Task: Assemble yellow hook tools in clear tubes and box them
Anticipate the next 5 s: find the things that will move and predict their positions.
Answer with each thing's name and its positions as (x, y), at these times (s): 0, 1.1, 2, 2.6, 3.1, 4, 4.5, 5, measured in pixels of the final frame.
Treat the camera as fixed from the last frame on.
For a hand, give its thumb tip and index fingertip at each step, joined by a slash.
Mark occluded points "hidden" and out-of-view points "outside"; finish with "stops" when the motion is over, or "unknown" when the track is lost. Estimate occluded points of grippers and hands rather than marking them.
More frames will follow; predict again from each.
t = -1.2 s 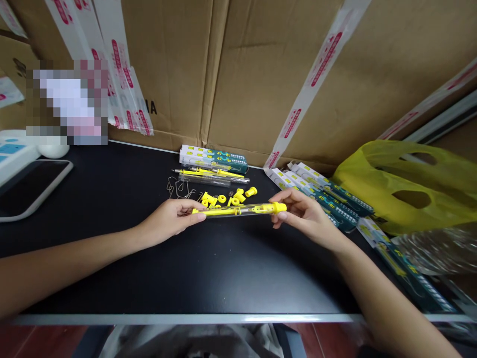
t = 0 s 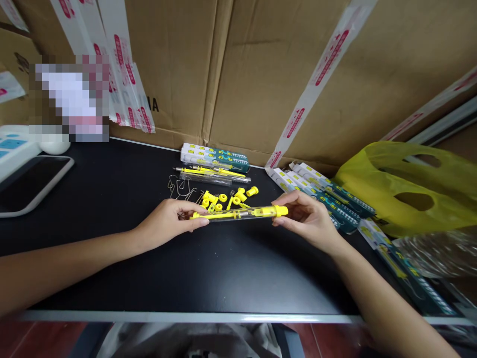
left hand: (207, 222)/(207, 215) (207, 221)/(205, 215) (208, 223)/(205, 216) (208, 222)/(206, 218) (207, 224)/(206, 218) (207, 225)/(206, 219) (207, 225)/(206, 220) (200, 211)/(209, 201)

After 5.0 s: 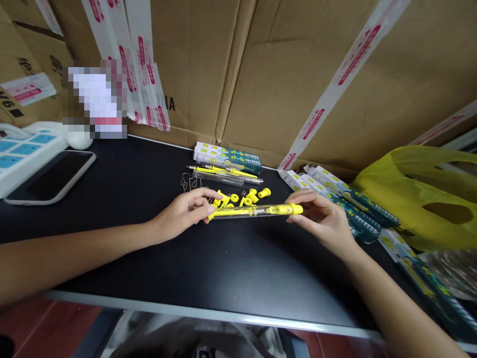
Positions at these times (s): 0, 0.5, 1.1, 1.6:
left hand: (214, 208)/(222, 199) (208, 203)/(217, 197) (205, 202)/(225, 196) (214, 201)/(221, 189)
right hand: (291, 217)/(291, 205) (290, 217)/(292, 206) (286, 221)/(289, 209) (279, 229)/(284, 217)

